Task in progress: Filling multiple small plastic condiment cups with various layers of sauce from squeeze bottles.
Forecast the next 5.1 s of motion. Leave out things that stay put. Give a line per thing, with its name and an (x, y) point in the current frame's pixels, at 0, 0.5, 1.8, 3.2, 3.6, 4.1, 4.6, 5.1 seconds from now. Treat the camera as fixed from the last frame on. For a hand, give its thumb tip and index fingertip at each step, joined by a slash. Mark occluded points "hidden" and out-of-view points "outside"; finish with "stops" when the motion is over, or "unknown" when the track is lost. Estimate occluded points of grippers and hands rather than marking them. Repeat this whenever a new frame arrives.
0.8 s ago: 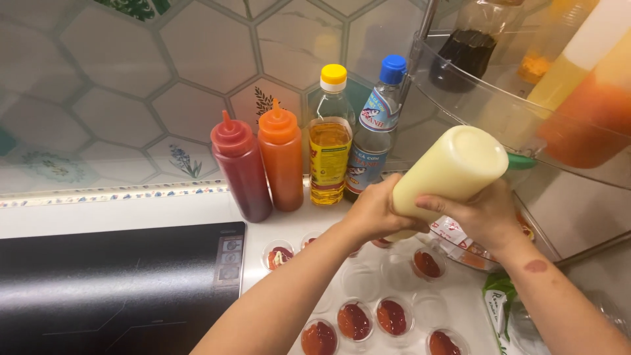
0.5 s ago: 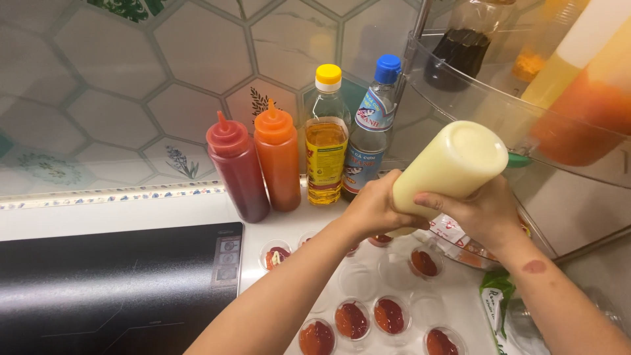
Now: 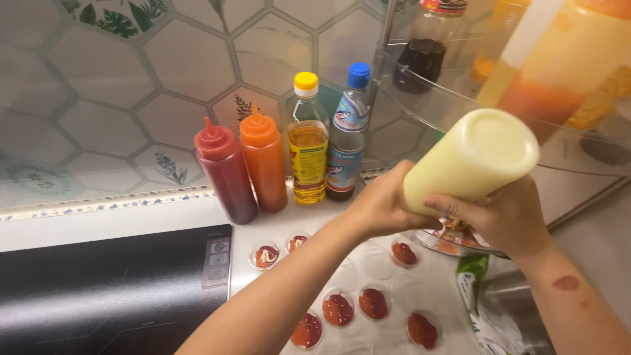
pale yellow mayonnaise squeeze bottle: (459, 170) (478, 201) (447, 257) (537, 286) (417, 267) (387, 264) (382, 253) (342, 273)
left hand: (438, 227)/(423, 181) (460, 251)/(447, 207) (429, 317)/(416, 258) outside/(488, 270) (395, 340)/(394, 267) (376, 320)/(370, 265) (361, 329)/(349, 263) (332, 335)/(328, 273)
right hand: (432, 201)/(448, 166) (455, 224)/(470, 203) (427, 284)/(437, 247) (513, 318)/(524, 276) (398, 293)/(409, 253) (369, 290)/(377, 255) (368, 284)/(370, 250) (325, 300)/(332, 265)

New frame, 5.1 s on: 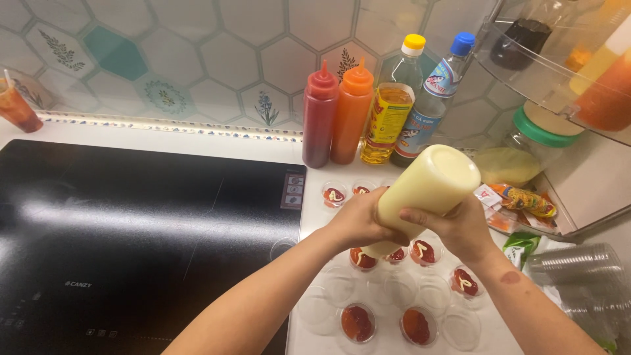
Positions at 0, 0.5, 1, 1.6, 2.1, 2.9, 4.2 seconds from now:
pale yellow mayonnaise squeeze bottle: (421, 197) (431, 171) (360, 186) (388, 175) (409, 252) (441, 239) (265, 110)
left hand: (405, 245)/(403, 201) (406, 235)/(398, 184) (353, 233)/(344, 195) (374, 233)/(364, 179) (403, 317)/(396, 252) (428, 307)/(419, 235) (283, 113)/(257, 92)
right hand: (405, 214)/(412, 191) (418, 195)/(419, 169) (350, 202)/(353, 180) (378, 195)/(381, 163) (399, 268)/(397, 222) (445, 250)/(440, 213) (342, 139)/(360, 130)

